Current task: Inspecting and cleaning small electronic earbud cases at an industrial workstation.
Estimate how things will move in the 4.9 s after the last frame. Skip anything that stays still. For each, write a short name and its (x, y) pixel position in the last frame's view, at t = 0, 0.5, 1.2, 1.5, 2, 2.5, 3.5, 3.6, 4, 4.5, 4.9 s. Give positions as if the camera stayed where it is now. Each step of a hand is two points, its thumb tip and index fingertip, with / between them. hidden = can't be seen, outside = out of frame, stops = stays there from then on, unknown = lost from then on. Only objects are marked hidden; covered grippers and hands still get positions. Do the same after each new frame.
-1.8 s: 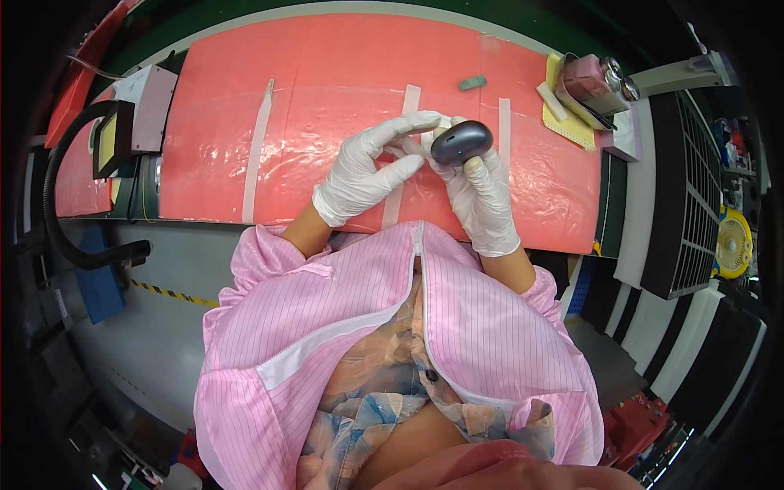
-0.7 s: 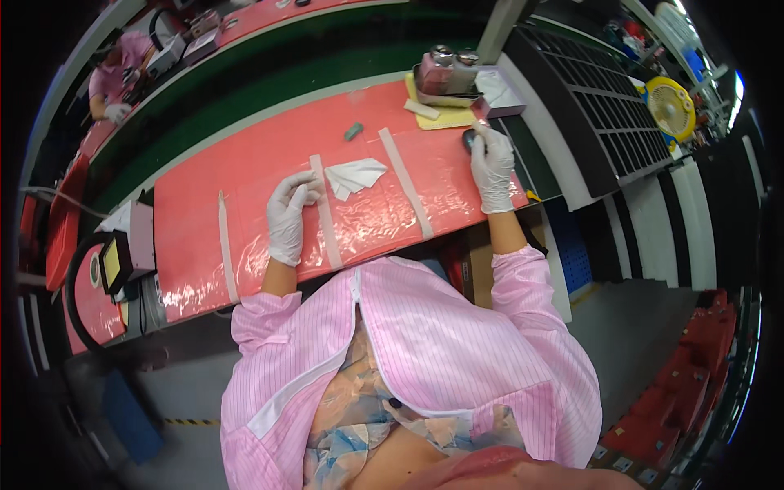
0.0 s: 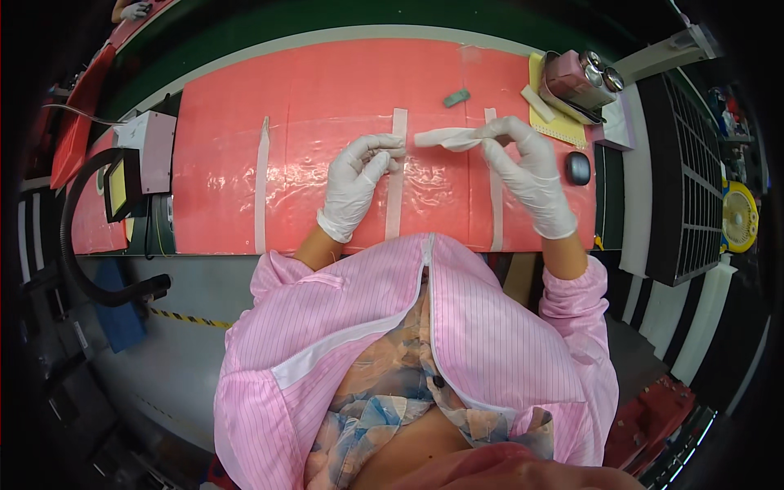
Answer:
dark gray earbud case: hidden hidden hidden hidden (427, 84) (420, 117) (432, 108) (424, 107) (426, 107) (439, 105) (428, 140)
white cleaning cloth: (451, 138) (489, 128) (451, 124) (446, 125) (453, 151) stops
left hand: (386, 156)/(395, 142) (389, 167)/(396, 149) outside outside (435, 95)/(443, 86) (435, 133)/(418, 106) (437, 130)/(420, 106) (435, 128)/(418, 104) (437, 124)/(419, 99) (446, 127)/(432, 100) (436, 165)/(419, 132)
right hand: (485, 146)/(485, 139) (487, 142)/(492, 126) (462, 126)/(459, 122) (450, 134)/(448, 132) (465, 118)/(464, 89) (438, 117)/(431, 100) (447, 98)/(436, 84) (442, 101)/(431, 87) (440, 103)/(429, 85) (451, 99)/(439, 85) (445, 121)/(424, 110)

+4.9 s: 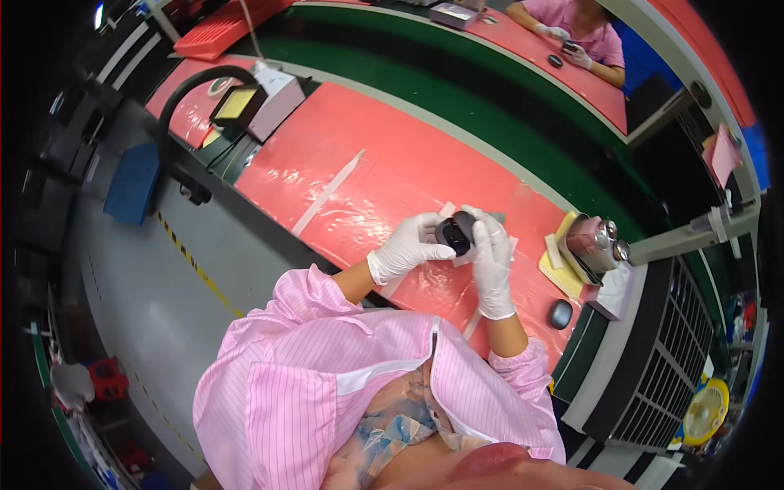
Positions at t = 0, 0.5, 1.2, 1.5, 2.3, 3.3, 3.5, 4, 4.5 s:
dark gray earbud case: (456, 233) (330, 247) (226, 213) (237, 235) (432, 215) (396, 229) (399, 239) stops
white cleaning cloth: (464, 257) (464, 257) (464, 257) (470, 239) (592, 220) (399, 236) (419, 244) (469, 261) (469, 261)
beige rubber cleaning strip: (554, 251) (554, 251) (554, 251) (554, 251) (554, 251) (554, 251) (554, 251) (550, 242) (420, 253)
left hand: (451, 253)/(453, 226) (323, 234)/(350, 222) (216, 202)/(229, 203) (222, 218)/(249, 218) (418, 175)/(457, 204) (387, 187)/(424, 217) (391, 193)/(427, 226) stops
right hand: (473, 225)/(464, 211) (336, 209)/(336, 217) (481, 247)/(482, 236) (473, 251)/(476, 240) (590, 230)/(588, 216) (417, 258)/(404, 238) (437, 262)/(423, 247) (546, 254)/(557, 247) (440, 258)/(438, 244)

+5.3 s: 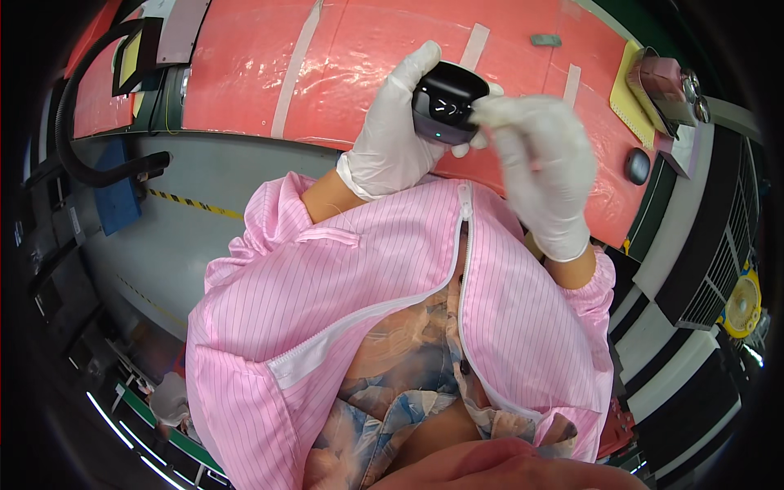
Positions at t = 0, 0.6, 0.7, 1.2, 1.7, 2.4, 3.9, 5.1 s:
dark gray earbud case: (447, 104) (455, 120) (459, 117) (461, 114) (461, 115) (458, 113) (244, 137) (325, 126)
white cleaning cloth: (557, 119) (557, 119) (557, 119) (557, 119) (557, 119) (557, 119) (278, 106) (382, 87)
beige rubber cleaning strip: (479, 113) (476, 123) (489, 118) (470, 134) (478, 129) (558, 92) (588, 68) (588, 68)
left hand: (428, 44)/(486, 92) (436, 59)/(480, 106) (438, 54)/(486, 103) (438, 57)/(480, 101) (447, 60)/(481, 102) (450, 57)/(498, 105) (199, 130)/(251, 98) (262, 99)/(365, 73)
right hand: (488, 119)/(482, 108) (485, 138)/(481, 125) (505, 124)/(502, 111) (481, 147)/(474, 125) (488, 143)/(484, 125) (552, 110)/(551, 96) (356, 103)/(323, 95) (425, 106)/(406, 89)

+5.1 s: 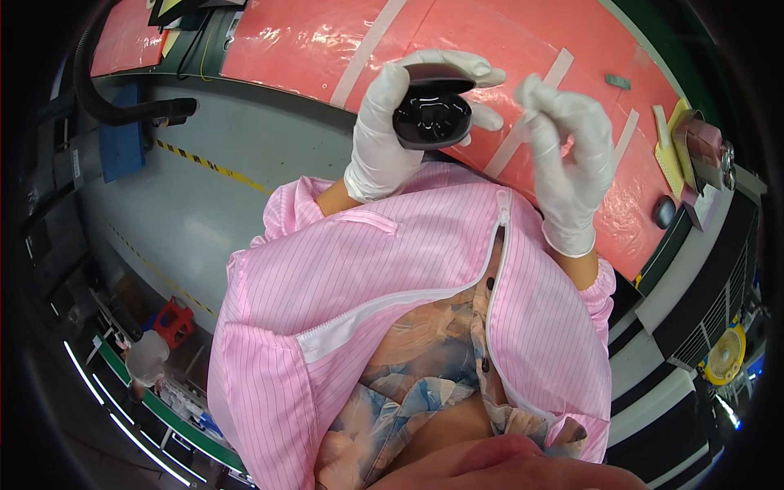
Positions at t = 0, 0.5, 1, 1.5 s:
dark gray earbud case: (432, 110) (441, 95) (445, 97) (439, 104)
white cleaning cloth: (530, 98) (436, 118) (441, 123) (474, 104)
left hand: (378, 58)/(478, 68) (388, 76)/(466, 55) (398, 75)/(483, 56) (399, 90)/(479, 52)
right hand: (524, 118)/(518, 99) (461, 136)/(438, 115) (484, 130)/(451, 108) (488, 121)/(479, 101)

